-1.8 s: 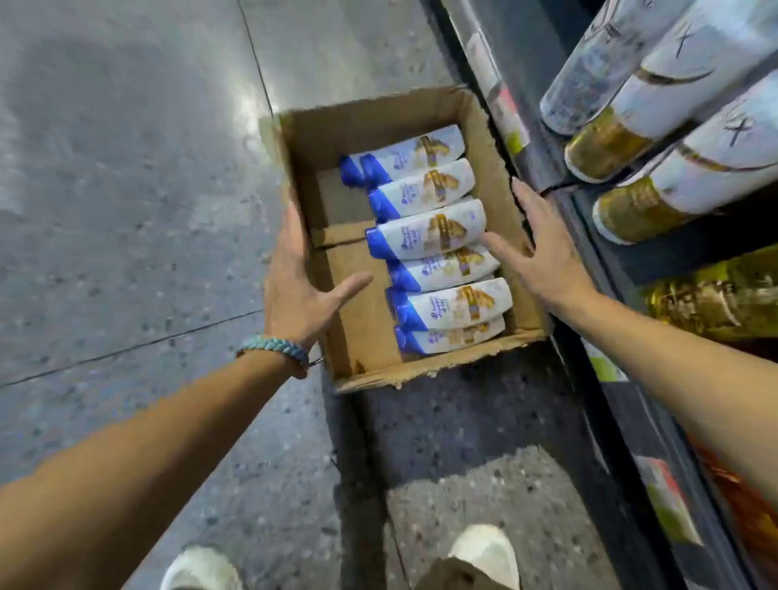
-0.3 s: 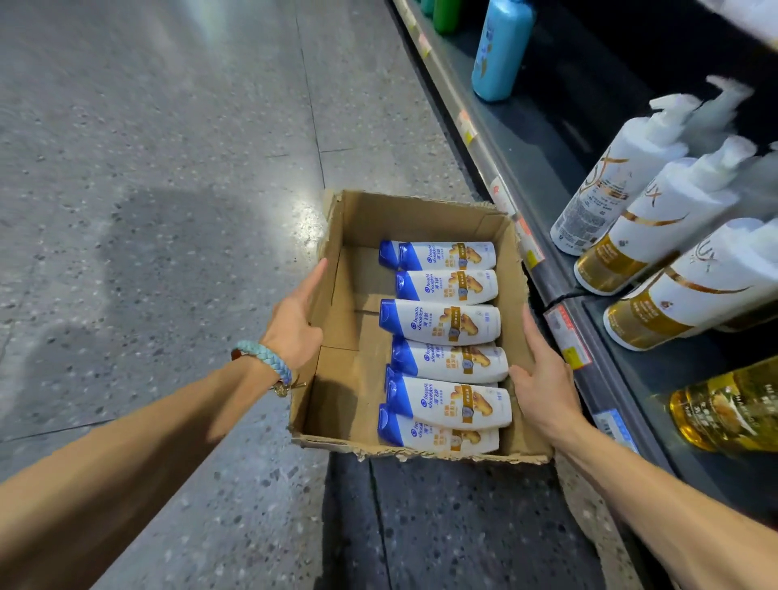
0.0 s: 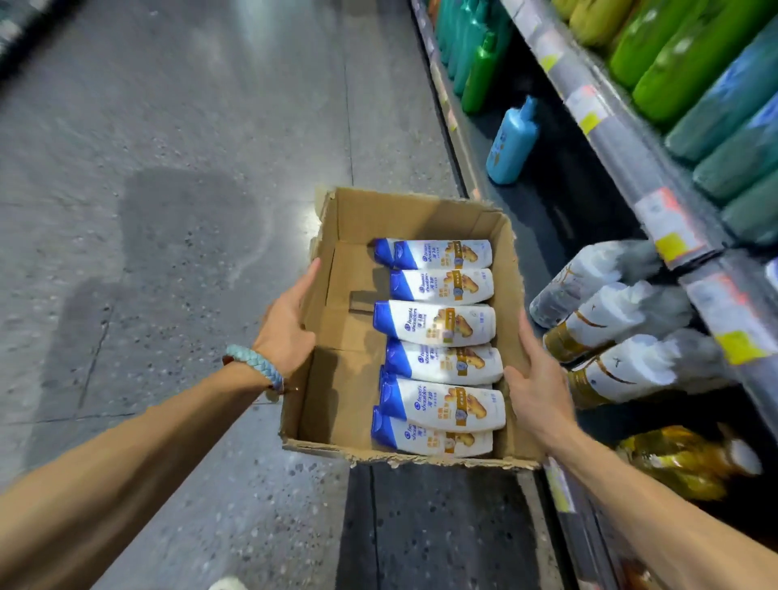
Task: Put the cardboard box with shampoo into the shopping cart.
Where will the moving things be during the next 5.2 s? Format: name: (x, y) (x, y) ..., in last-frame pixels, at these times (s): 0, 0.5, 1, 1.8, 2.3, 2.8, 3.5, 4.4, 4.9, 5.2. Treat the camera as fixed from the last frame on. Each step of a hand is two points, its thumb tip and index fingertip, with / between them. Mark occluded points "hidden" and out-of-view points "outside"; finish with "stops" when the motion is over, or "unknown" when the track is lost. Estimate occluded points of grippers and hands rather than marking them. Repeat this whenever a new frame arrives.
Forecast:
open cardboard box: (411, 328) hidden hidden hidden outside outside outside outside outside outside

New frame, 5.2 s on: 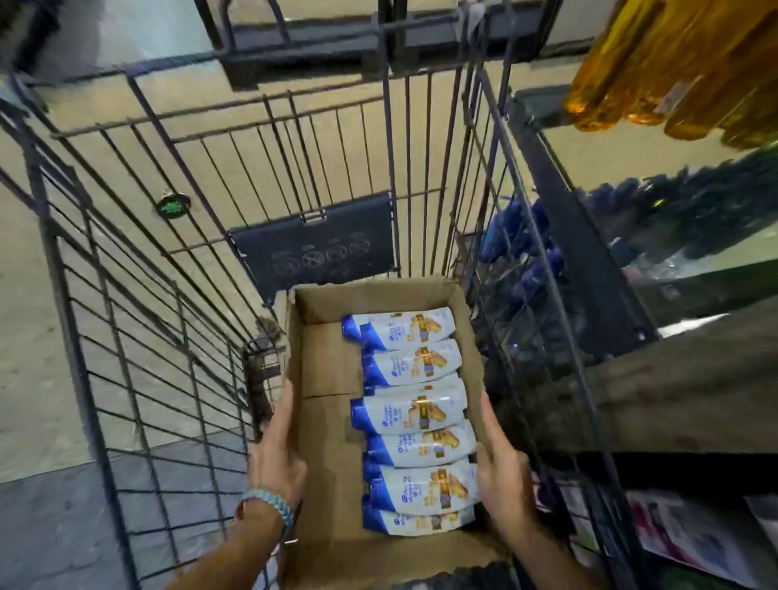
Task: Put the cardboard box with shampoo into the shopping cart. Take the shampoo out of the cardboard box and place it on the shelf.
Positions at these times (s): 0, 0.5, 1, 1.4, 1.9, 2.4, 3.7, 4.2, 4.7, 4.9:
open cardboard box: (383, 432) (380, 431) (361, 452) (361, 452) (361, 452) (361, 452) (361, 452) hidden hidden hidden
white shampoo bottle with blue cap: (425, 489) (425, 489) (425, 489) (425, 489) (424, 486) (377, 493) hidden hidden hidden hidden
white shampoo bottle with blue cap: (408, 410) (408, 410) (408, 410) (408, 410) (385, 418) (400, 394) hidden hidden hidden hidden
left hand: (285, 458)/(288, 378) (291, 445)/(285, 379) (362, 475)/(321, 411) (405, 479)/(319, 470) (427, 458)/(360, 477) (409, 474)/(340, 464) unknown
right hand: (476, 439)/(488, 392) (472, 438)/(481, 386) (460, 445)/(474, 390) (418, 439)/(420, 378) (391, 446)/(364, 392) (400, 417)/(405, 365) unknown

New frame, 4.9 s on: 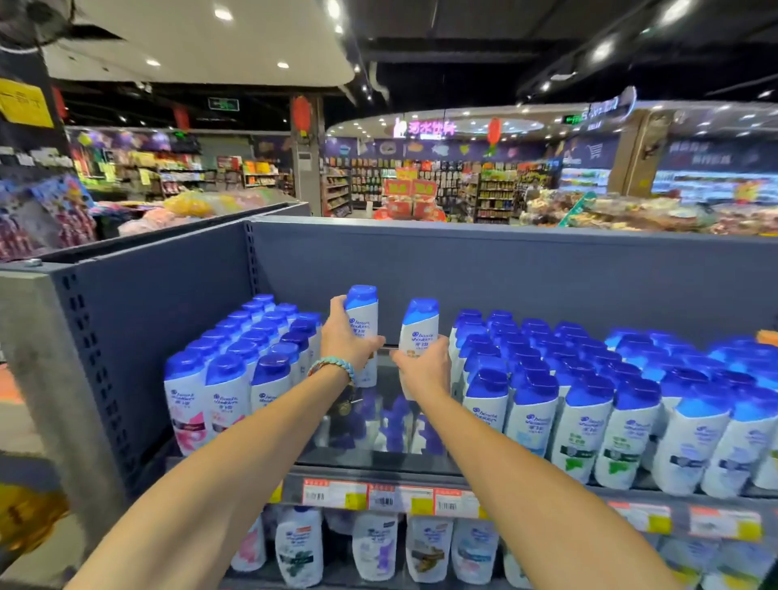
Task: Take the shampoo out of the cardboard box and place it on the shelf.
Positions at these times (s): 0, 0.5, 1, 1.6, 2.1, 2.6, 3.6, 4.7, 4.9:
white shampoo bottle with blue cap: (418, 344) (420, 333) (426, 339) (422, 340) (416, 351) (412, 350) (401, 344) stops
left hand: (384, 339)/(354, 305) (381, 328)/(351, 300) (390, 336)/(364, 310) (393, 344)/(361, 314) (382, 388)/(367, 384) (378, 398)/(361, 398) (379, 399)/(364, 392) (389, 393)/(371, 352) (383, 403)/(370, 375)
right hand: (392, 349)/(425, 340) (396, 336)/(425, 333) (407, 339)/(437, 334) (405, 343)/(435, 336) (398, 354)/(426, 347) (393, 355)/(421, 347) (382, 348)/(407, 339) (390, 362)/(409, 331) (387, 389)/(400, 342)

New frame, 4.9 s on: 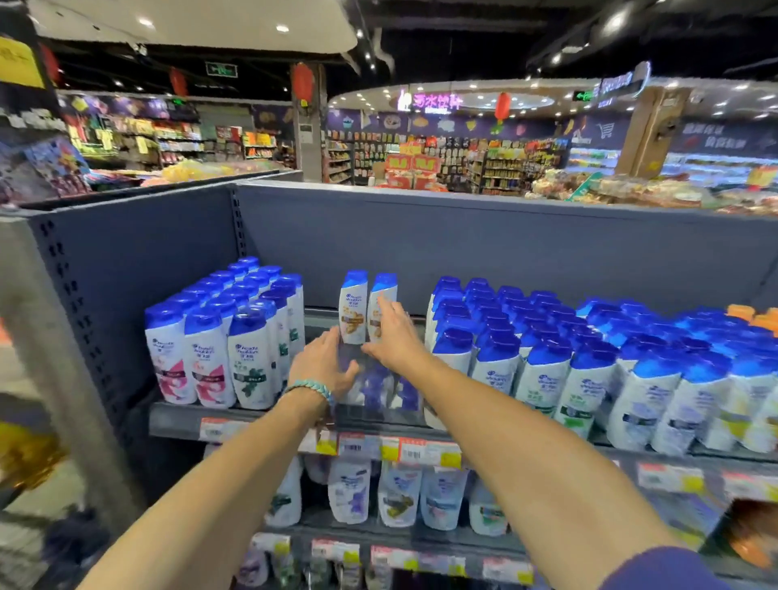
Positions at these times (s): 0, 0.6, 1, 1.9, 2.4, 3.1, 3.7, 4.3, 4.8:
white shampoo bottle with blue cap: hidden hidden outside outside outside outside outside outside (256, 378)
white shampoo bottle with blue cap: hidden hidden outside outside outside outside outside (80, 494) (371, 365)
left hand: (356, 361)/(345, 335) outside outside outside outside outside outside (52, 510)/outside (288, 378)/(233, 337)
right hand: (361, 348)/(376, 305) (177, 567)/(162, 504) outside outside outside outside outside (56, 518)/(111, 476) (339, 370)/(376, 360)

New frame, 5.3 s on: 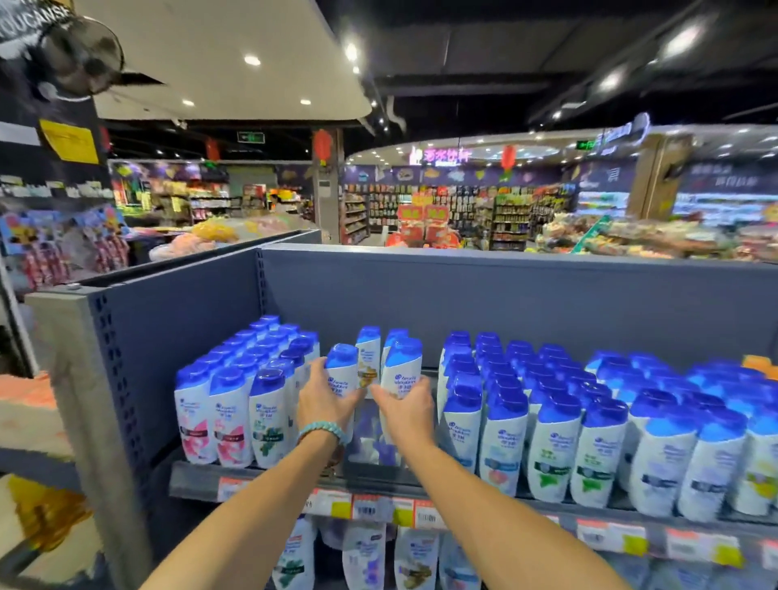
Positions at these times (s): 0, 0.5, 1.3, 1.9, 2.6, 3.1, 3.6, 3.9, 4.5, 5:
white shampoo bottle with blue cap: (342, 389) (360, 368) stops
left hand: (367, 383)/(332, 363) (377, 360)/(354, 347) (382, 364)/(356, 351) (380, 377)/(340, 366) (372, 427)/(358, 421) (371, 425)/(358, 418) (372, 424)/(360, 417) (373, 425)/(360, 421) (371, 425)/(365, 398) (340, 443)/(326, 386)
right hand: (373, 384)/(405, 380) (383, 370)/(411, 368) (386, 372)/(416, 369) (387, 372)/(417, 369) (381, 377)/(407, 373) (377, 371)/(408, 372) (374, 369)/(403, 366) (372, 369)/(401, 366) (378, 379)/(413, 357) (368, 426)/(386, 389)

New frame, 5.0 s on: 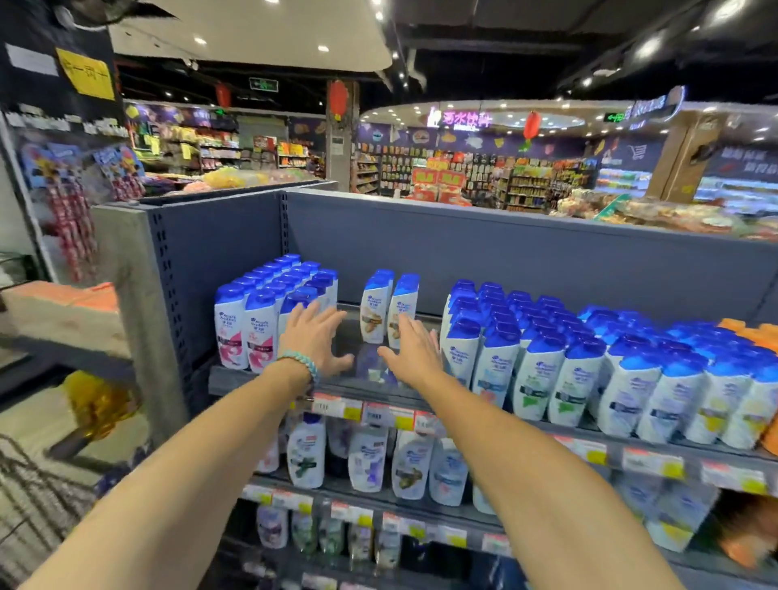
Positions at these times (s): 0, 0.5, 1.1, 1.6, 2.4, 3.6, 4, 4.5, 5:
white shampoo bottle with blue cap: hidden outside outside outside outside (21, 452) (168, 354) (334, 315) (362, 316)
white shampoo bottle with blue cap: hidden outside outside outside outside (166, 419) (309, 352) (427, 326) (426, 324)
left hand: (356, 356)/(346, 310) (154, 475)/(133, 420) outside outside outside (56, 456)/outside (188, 368)/(141, 309) (355, 326)/(315, 277) (382, 321)/(352, 286)
right hand: (380, 346)/(397, 318) (223, 448)/(232, 402) outside outside outside (53, 458)/(108, 433) (219, 372)/(265, 360) (376, 329)/(415, 327) (382, 318)/(418, 313)

